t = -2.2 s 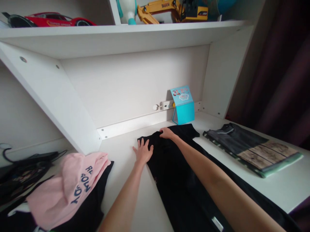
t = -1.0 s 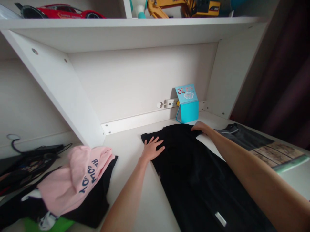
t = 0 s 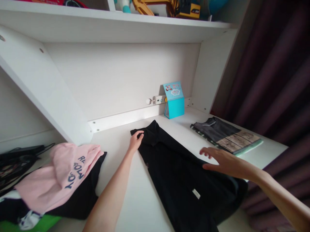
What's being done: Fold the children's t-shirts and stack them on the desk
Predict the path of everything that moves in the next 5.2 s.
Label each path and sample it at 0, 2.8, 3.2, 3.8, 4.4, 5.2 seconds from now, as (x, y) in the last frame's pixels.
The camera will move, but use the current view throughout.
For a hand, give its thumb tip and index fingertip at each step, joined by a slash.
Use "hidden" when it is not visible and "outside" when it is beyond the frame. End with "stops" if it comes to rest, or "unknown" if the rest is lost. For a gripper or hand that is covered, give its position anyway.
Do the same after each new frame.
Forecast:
black t-shirt with colorful sequin print: (178, 171) (175, 178) (173, 175) (168, 165) (171, 170) (173, 178)
left hand: (143, 134)/(144, 132) (141, 134)/(142, 132) (141, 135)/(142, 132) (140, 135)/(141, 132) (151, 138)/(149, 132) (155, 141)/(155, 134)

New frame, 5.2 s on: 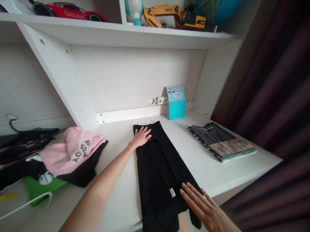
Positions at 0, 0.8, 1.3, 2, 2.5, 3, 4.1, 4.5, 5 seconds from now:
black t-shirt with colorful sequin print: (161, 169) (162, 168) (163, 172) (161, 161) (158, 150) (158, 153) (160, 153) (159, 158) (157, 159)
left hand: (151, 136)/(152, 131) (137, 221)/(163, 215) (154, 222)/(164, 203) (143, 142)/(144, 144) (141, 130)/(141, 131) (143, 133)/(142, 130) (162, 173)/(167, 163) (147, 146)/(152, 142) (150, 147)/(148, 138)
right hand: (195, 223)/(183, 194) (213, 204)/(191, 192) (211, 207)/(194, 193) (173, 138)/(170, 140) (164, 130)/(165, 131) (165, 128)/(166, 127) (176, 161)/(171, 150) (158, 206)/(156, 181) (158, 160)/(156, 146)

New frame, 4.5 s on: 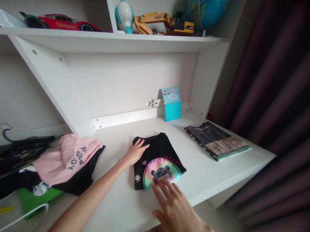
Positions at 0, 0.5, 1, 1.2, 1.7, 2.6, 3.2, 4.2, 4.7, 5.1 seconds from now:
black t-shirt with colorful sequin print: (157, 161) (154, 162) (158, 161) (158, 161) (162, 165) (162, 163) (162, 163) (224, 137) (223, 139) (222, 144)
pink t-shirt with dark lettering: (67, 158) (67, 158) (67, 158) (67, 158) (67, 158) (67, 158) (67, 158) (67, 158) (67, 158) (88, 146)
left hand: (144, 150)/(149, 146) (147, 151)/(145, 141) (148, 151)/(142, 141) (151, 154)/(145, 143) (150, 155)/(147, 147) (160, 149)/(159, 141) (144, 159)/(143, 150) (212, 142)/(199, 126) (173, 149)/(170, 138) unknown
right hand: (156, 211)/(153, 185) (155, 164)/(153, 150) (173, 149)/(173, 144) (174, 152)/(176, 148) (188, 178)/(183, 178) (161, 202)/(154, 174) (179, 164)/(179, 160) (239, 130)/(232, 124) unknown

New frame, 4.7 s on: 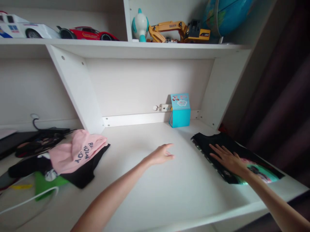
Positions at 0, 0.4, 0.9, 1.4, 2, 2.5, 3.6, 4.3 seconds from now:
pink t-shirt with dark lettering: (78, 150) (92, 143) (117, 130) (171, 157) (178, 168) (173, 172) (149, 185) (149, 151)

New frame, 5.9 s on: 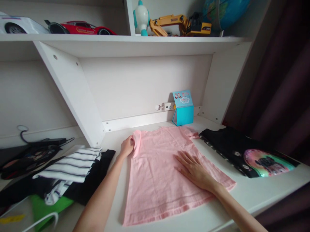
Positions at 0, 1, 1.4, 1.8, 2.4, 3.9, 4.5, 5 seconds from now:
pink t-shirt with dark lettering: (167, 173) (165, 173) (163, 175) (167, 173) (166, 172) (171, 176) (181, 173) (178, 173)
left hand: (133, 143)/(135, 137) (148, 147)/(146, 140) (139, 145)/(134, 140) (142, 145)/(138, 139) (141, 145)/(135, 139) (111, 145)/(109, 144) (149, 125)/(148, 126) (151, 139)/(150, 134)
right hand: (179, 169)/(175, 156) (179, 170)/(176, 156) (194, 188)/(184, 170) (194, 138)/(192, 137) (176, 137)/(178, 131) outside (192, 209)/(193, 212) (187, 210)/(179, 199)

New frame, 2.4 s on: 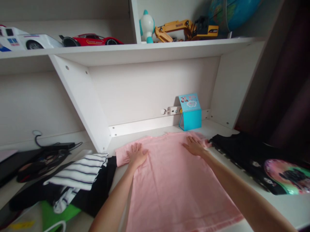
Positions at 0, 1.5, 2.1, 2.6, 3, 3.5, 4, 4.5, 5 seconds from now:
pink t-shirt with dark lettering: (174, 180) (181, 188) (192, 185) (188, 183) (191, 186) (188, 186) (190, 185) (183, 194) (181, 194)
left hand: (148, 150)/(141, 145) (118, 151)/(115, 149) (156, 130)/(155, 131) (157, 145)/(156, 139) (159, 154)/(158, 146) (163, 156)/(164, 149) (163, 155)/(162, 145) (155, 148)/(151, 138) (155, 144)/(156, 142)
right hand: (184, 143)/(186, 136) outside (207, 230)/outside (201, 230)/(192, 216) outside (198, 145)/(200, 144) (199, 138)/(202, 138) (163, 163)/(162, 154) (224, 201)/(224, 201)

